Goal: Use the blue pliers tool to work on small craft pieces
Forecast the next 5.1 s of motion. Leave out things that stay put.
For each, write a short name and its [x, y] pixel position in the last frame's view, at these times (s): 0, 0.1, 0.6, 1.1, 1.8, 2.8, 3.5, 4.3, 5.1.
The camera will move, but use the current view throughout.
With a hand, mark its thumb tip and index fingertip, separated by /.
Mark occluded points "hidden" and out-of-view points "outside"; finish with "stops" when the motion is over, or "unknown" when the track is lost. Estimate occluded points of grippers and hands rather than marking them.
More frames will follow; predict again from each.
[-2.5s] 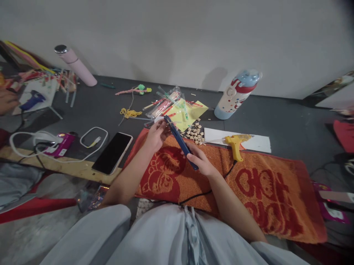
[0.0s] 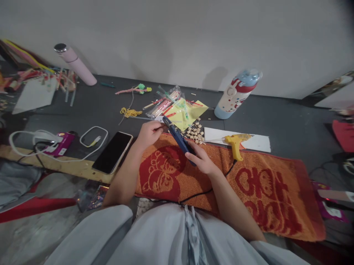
blue pliers: [179, 138] [179, 138] [179, 139] [178, 138] [186, 134] [184, 133] [187, 135] [178, 141] [180, 139]
left hand: [163, 128]/[166, 131] [163, 128]/[166, 131] [163, 129]/[165, 134] [162, 129]/[164, 133] [182, 135]/[182, 137] [191, 144]/[188, 136] [179, 129]/[180, 126] [168, 122]/[170, 118] [167, 125]/[166, 128]
right hand: [185, 154]/[183, 140] [185, 153]/[182, 141] [185, 153]/[182, 141] [185, 152]/[181, 142] [190, 147]/[184, 141] [188, 149]/[182, 140] [192, 147]/[181, 145] [185, 156]/[179, 143] [185, 154]/[183, 140]

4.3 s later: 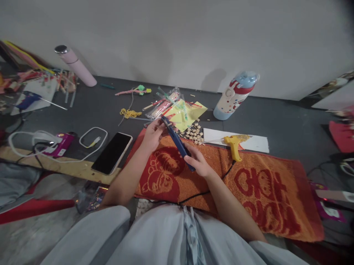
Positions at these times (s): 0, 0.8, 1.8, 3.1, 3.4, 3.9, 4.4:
blue pliers: [178, 142] [179, 140] [178, 138] [176, 139] [176, 139] [184, 134] [185, 133]
left hand: [167, 123]/[170, 119] [166, 126]/[165, 129] [164, 126]/[165, 125] [168, 126]/[164, 130] [168, 126]/[163, 130] [182, 135]/[181, 132] [192, 145]/[190, 136]
right hand: [184, 156]/[178, 143] [184, 154]/[182, 140] [184, 153]/[182, 141] [183, 154]/[179, 143] [183, 153]/[179, 144] [189, 149]/[182, 140] [189, 150]/[181, 140]

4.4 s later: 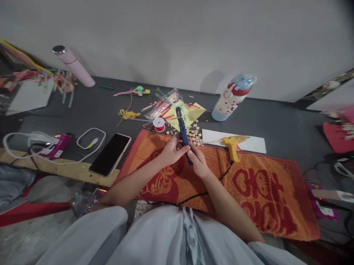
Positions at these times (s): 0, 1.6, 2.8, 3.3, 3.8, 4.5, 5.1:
blue pliers: [184, 134] hidden [178, 141] stops
left hand: [191, 146]/[189, 137] [167, 123]/[171, 121] [165, 127]/[166, 129] [164, 128]/[165, 128] [163, 129]/[166, 126] [166, 128]/[167, 131] [165, 127]/[165, 134]

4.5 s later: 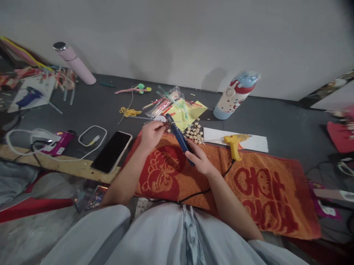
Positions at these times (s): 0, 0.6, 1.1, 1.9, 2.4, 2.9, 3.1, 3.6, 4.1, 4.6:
left hand: [167, 125]/[168, 129] [166, 125]/[166, 132] [171, 124]/[170, 124] [190, 141]/[187, 138] [190, 141]/[187, 139] [173, 125]/[176, 126] [168, 120]/[171, 122] [168, 121]/[172, 123] [170, 124]/[167, 122] [166, 126]/[166, 131]

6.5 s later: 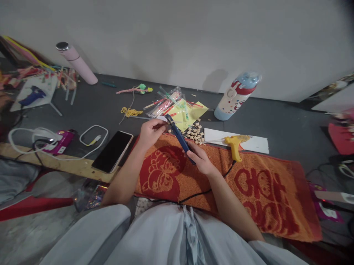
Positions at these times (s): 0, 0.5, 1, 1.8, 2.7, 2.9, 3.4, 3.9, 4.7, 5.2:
left hand: [166, 126]/[167, 126] [167, 126]/[168, 126] [166, 126]/[167, 126] [167, 127]/[165, 131] [167, 127]/[165, 132] [169, 127]/[166, 132] [168, 128]/[163, 133] [169, 123]/[169, 125] [192, 142]/[188, 138] [192, 142]/[188, 138]

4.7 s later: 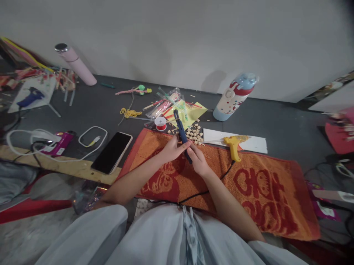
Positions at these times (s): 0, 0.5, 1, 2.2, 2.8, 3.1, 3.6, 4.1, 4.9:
blue pliers: [183, 135] [182, 135] [182, 136] hidden [180, 142] [180, 142] [179, 141] stops
left hand: [192, 142]/[187, 138] [191, 143]/[187, 139] [191, 142]/[187, 138] [168, 123]/[168, 127] [169, 122]/[172, 126] [168, 126]/[168, 126] [164, 126]/[166, 128] [163, 127]/[167, 126] [164, 126]/[164, 133]

